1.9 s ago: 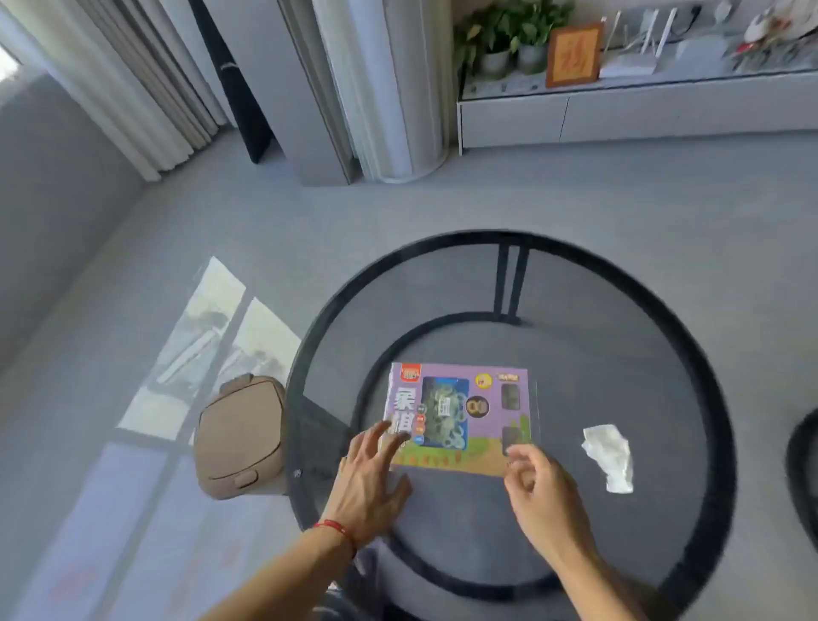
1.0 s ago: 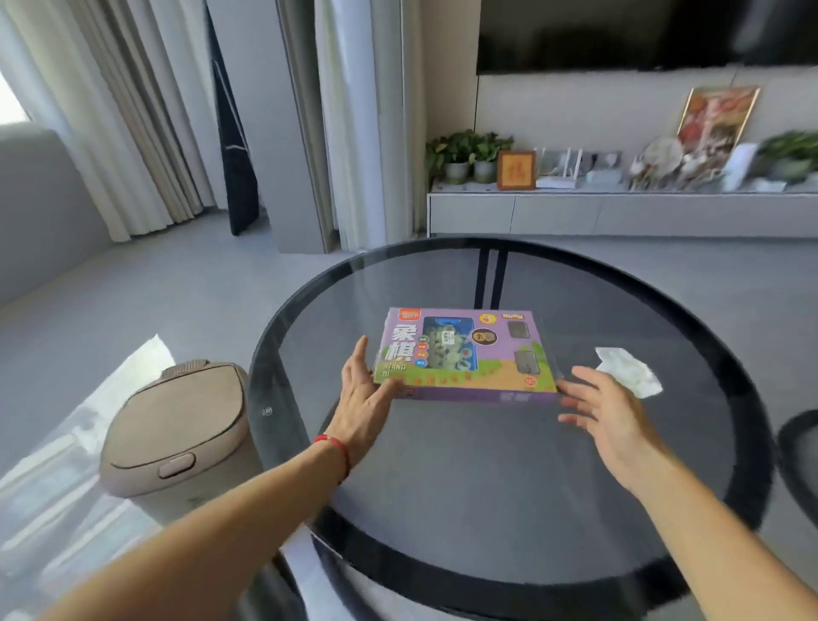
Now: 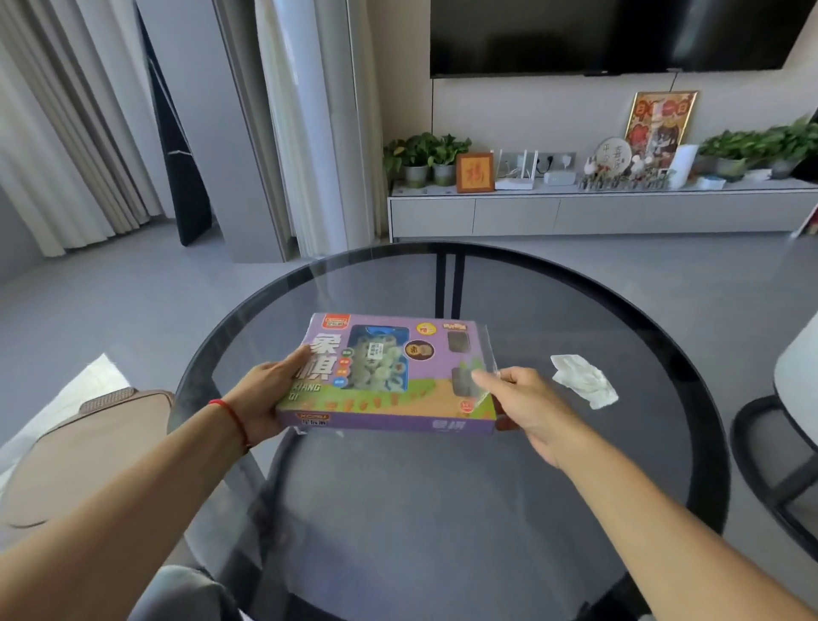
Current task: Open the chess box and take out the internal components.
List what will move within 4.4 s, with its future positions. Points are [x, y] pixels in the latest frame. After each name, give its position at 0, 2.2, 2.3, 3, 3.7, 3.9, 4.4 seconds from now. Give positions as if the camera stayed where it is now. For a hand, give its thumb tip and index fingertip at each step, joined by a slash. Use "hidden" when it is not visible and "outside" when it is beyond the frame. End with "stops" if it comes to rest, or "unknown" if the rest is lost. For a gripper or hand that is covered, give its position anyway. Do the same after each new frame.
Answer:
purple cardboard chess box: [390, 371] [491, 417] [491, 417] [431, 419] [377, 392] [384, 391] [377, 395]
clear plastic wrapper: [396, 370] hidden [573, 296] stops
blue plastic case with clear lid: [378, 359] hidden hidden [416, 406] [366, 382] stops
metal wire ring puzzle: [477, 361] [477, 361] [477, 361] [468, 360] [457, 360] [457, 360] [450, 366]
metal wire ring puzzle: [490, 406] [490, 406] [490, 406] [475, 411] [457, 417] stops
right hand: [474, 372]/[477, 391] [631, 344]/[623, 339] [620, 341]/[612, 339] [512, 406]/[519, 422] [465, 385]/[458, 392] [465, 383]/[473, 396] [463, 368]/[456, 361]

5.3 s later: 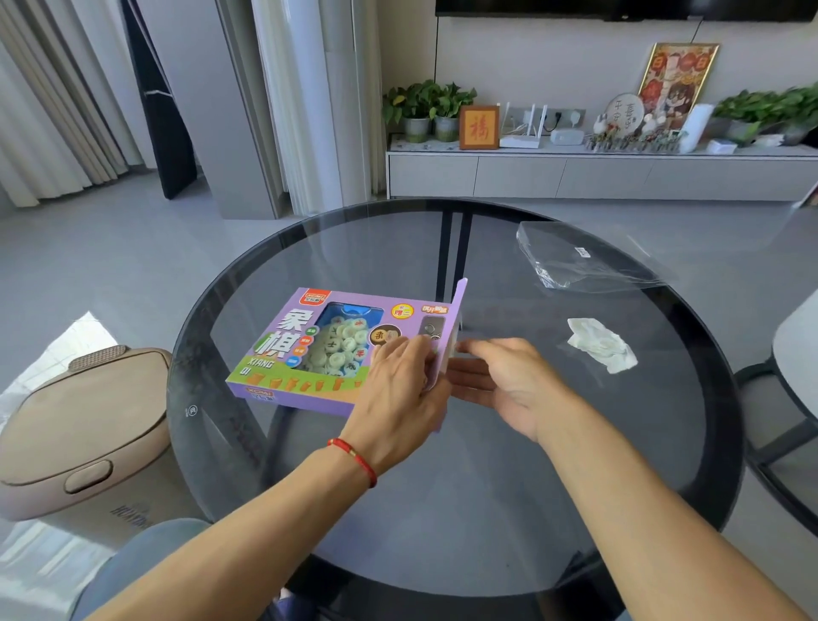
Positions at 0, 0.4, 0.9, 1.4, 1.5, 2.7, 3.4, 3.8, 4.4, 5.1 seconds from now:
purple cardboard chess box: [348, 348] [348, 346] [300, 311] [351, 272] [370, 259] [464, 214] stops
blue plastic case with clear lid: [343, 341] [343, 340] [429, 362] [429, 377] stops
metal wire ring puzzle: hidden hidden [516, 358] [529, 377] [529, 377] [529, 377] [509, 368] [490, 369] [516, 272] [496, 269]
metal wire ring puzzle: hidden hidden [500, 412] [514, 430] stops
left hand: [432, 376]/[424, 375] [435, 367]/[425, 379] [347, 344]/[344, 350] [343, 304]/[345, 304] [358, 286]/[364, 282] [420, 261]/[438, 226] [422, 372]/[417, 337] [420, 367]/[412, 337] [422, 356]/[403, 338] [413, 355]/[400, 333]
right hand: [460, 348]/[447, 355] [439, 338]/[445, 354] [504, 372]/[522, 377] [542, 367]/[564, 372] [549, 351]/[560, 348] [556, 307]/[548, 302] [517, 366]/[511, 367] [514, 370]/[506, 379] [527, 283]/[526, 297] [502, 362]/[503, 372]

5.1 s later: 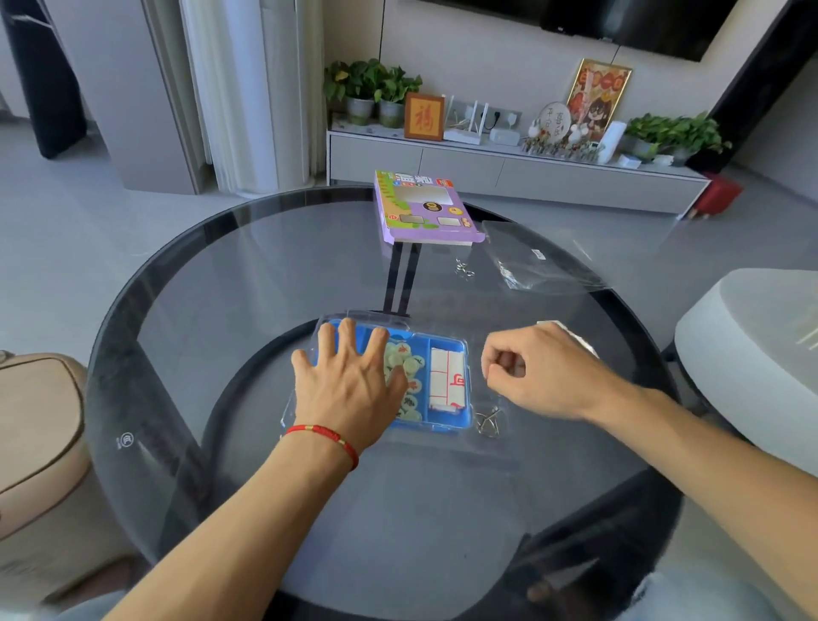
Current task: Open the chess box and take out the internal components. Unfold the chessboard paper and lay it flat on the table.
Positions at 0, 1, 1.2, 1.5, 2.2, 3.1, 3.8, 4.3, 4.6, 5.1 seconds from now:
clear plastic insert tray: [403, 391] [403, 391] [403, 391] [403, 391] [407, 399] [358, 434] [375, 442] stops
blue plastic case with clear lid: [403, 376] [403, 376] [403, 376] [403, 376] [393, 379] [503, 364] [496, 413] stops
metal wire ring puzzle: [487, 420] [463, 287] [437, 268] [427, 266] stops
small white instruction slip: hidden hidden hidden hidden hidden [352, 386] [348, 399] [484, 285] [510, 306] [487, 279]
white chessboard paper with red grid: [447, 380] [447, 380] [447, 380] [447, 380] [447, 397] [532, 398] [526, 454] stops
left hand: [397, 363]/[379, 338] [404, 363]/[383, 334] [403, 361]/[381, 335] [399, 360]/[379, 334] [317, 377]/[309, 383] [271, 331]/[264, 335] [366, 416]/[347, 360] [470, 268]/[479, 270] [495, 304]/[509, 302] [482, 307]/[491, 286]
right hand: [494, 371]/[496, 381] [475, 290]/[468, 285] [454, 270]/[439, 271] [449, 272]/[433, 262] [382, 389]/[404, 331] [512, 337]/[521, 350] [519, 374]/[535, 383] [558, 344]/[549, 347] [583, 337]/[575, 338] [579, 336]/[573, 339]

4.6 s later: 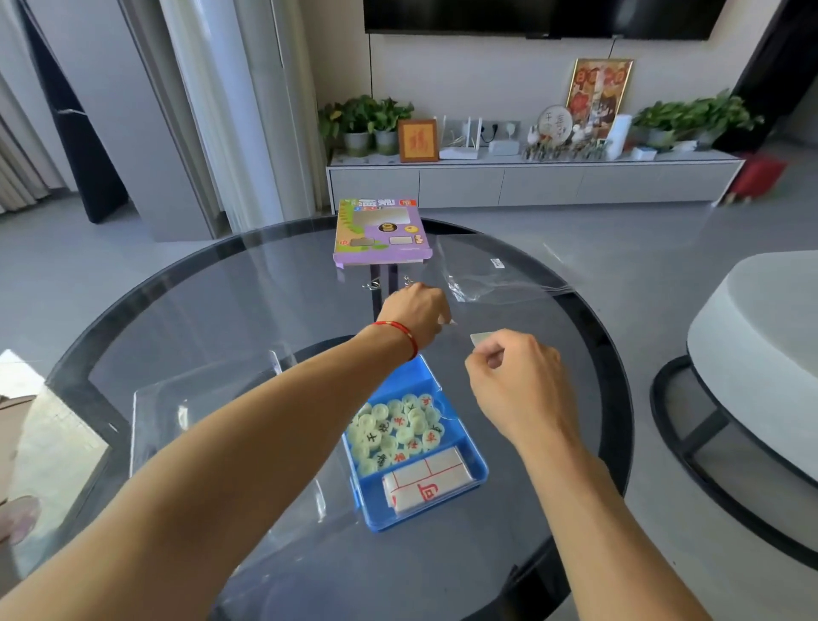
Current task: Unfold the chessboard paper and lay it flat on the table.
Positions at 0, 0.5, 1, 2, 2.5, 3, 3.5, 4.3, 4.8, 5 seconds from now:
clear plastic insert tray: [224, 442] [224, 442] [224, 442] [207, 333] [272, 248] stops
blue plastic case with clear lid: [406, 439] [406, 439] [406, 439] [389, 447] [403, 443] [396, 451] [350, 420] [333, 404] [331, 393] [327, 394]
small white instruction slip: [446, 320] [426, 295] [424, 296] stops
white chessboard paper with red grid: [427, 481] [427, 481] [427, 481] [422, 485] [433, 491] [403, 509] [374, 462] [367, 442] [354, 412] [333, 418]
left hand: [431, 320]/[446, 317] [420, 324]/[435, 302] [416, 319]/[429, 298] [235, 378]/[257, 360] [270, 279]/[289, 261] [308, 337]/[323, 314] [361, 455]/[346, 385] [381, 469]/[366, 380] [212, 384]/[202, 347] [185, 404]/[185, 379]
right hand: [483, 349]/[480, 351] [476, 348]/[475, 351] [473, 353]/[471, 356] [375, 384]/[364, 381] [383, 361]/[377, 349] [440, 393]/[446, 367] [392, 401]/[409, 421] [398, 389]/[395, 410] [410, 370]/[415, 389] [318, 369]/[339, 370]

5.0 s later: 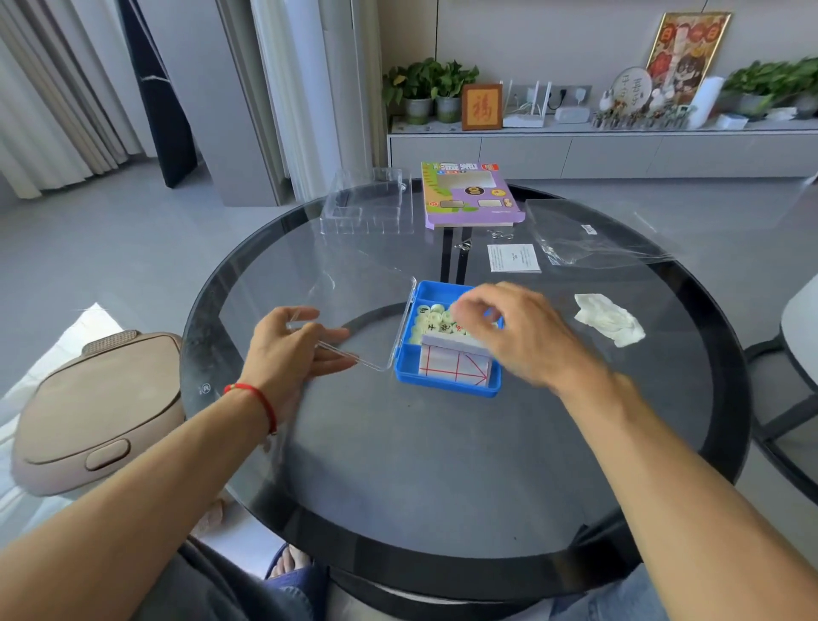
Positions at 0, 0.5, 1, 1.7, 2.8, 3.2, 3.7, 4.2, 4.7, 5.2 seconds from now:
blue plastic case with clear lid: [449, 337] [345, 279] [340, 271] [334, 268] stops
white chessboard paper with red grid: [456, 359] [479, 311] [477, 308] [446, 314] [447, 381] [428, 382] [433, 382] [450, 331] [460, 296] [470, 407]
left hand: [324, 336]/[319, 316] [227, 314]/[222, 313] [237, 305]/[206, 295] [383, 290]/[387, 289] [441, 309]/[425, 311] [398, 323]/[410, 327] [388, 323]/[378, 318] [376, 287]/[371, 289] [349, 255]/[343, 236] [358, 399]/[359, 399]
right hand: [454, 310]/[461, 315] [488, 304]/[493, 302] [477, 287]/[497, 298] [502, 275]/[518, 283] [424, 333]/[446, 345] [453, 314]/[463, 333] [483, 330]/[499, 348] [517, 298]/[518, 309] [615, 217]/[561, 233] [549, 379]/[555, 364]

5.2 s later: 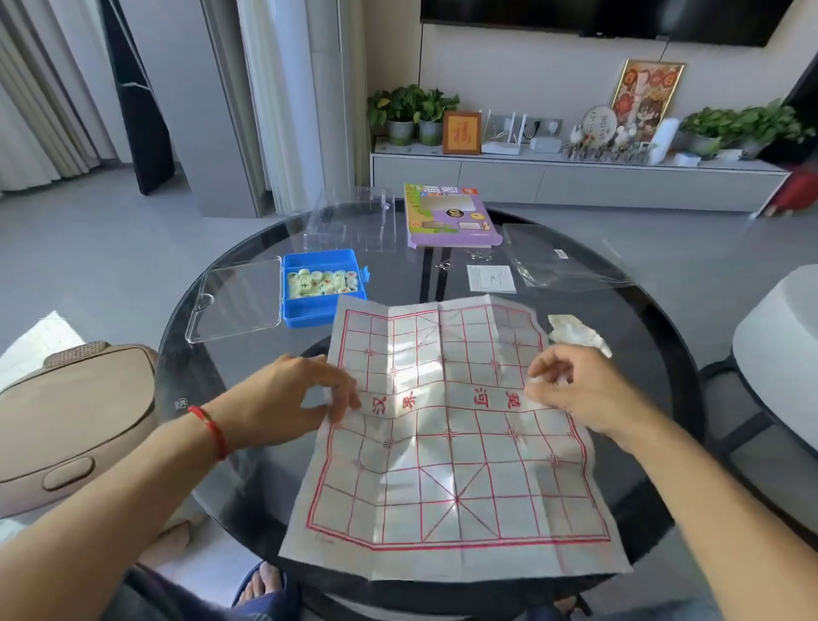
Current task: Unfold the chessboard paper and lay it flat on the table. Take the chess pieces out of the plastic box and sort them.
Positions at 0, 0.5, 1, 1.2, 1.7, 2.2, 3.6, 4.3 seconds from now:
white chessboard paper with red grid: [450, 423] [459, 424] [473, 415] [470, 407] [472, 394] [468, 395] [434, 387] [434, 387]
left hand: [341, 415]/[341, 415] [427, 416]/[441, 375] [376, 330]/[371, 302] [324, 328]/[311, 301] [297, 333]/[277, 302] [293, 350]/[282, 309] [258, 343]/[253, 312] [257, 343]/[252, 314]
right hand: [524, 396]/[530, 382] [556, 351]/[559, 336] [473, 382]/[463, 344] [462, 386]/[455, 343] [419, 392]/[421, 341] [377, 400]/[375, 348] [298, 296]/[304, 279] [295, 297]/[301, 298]

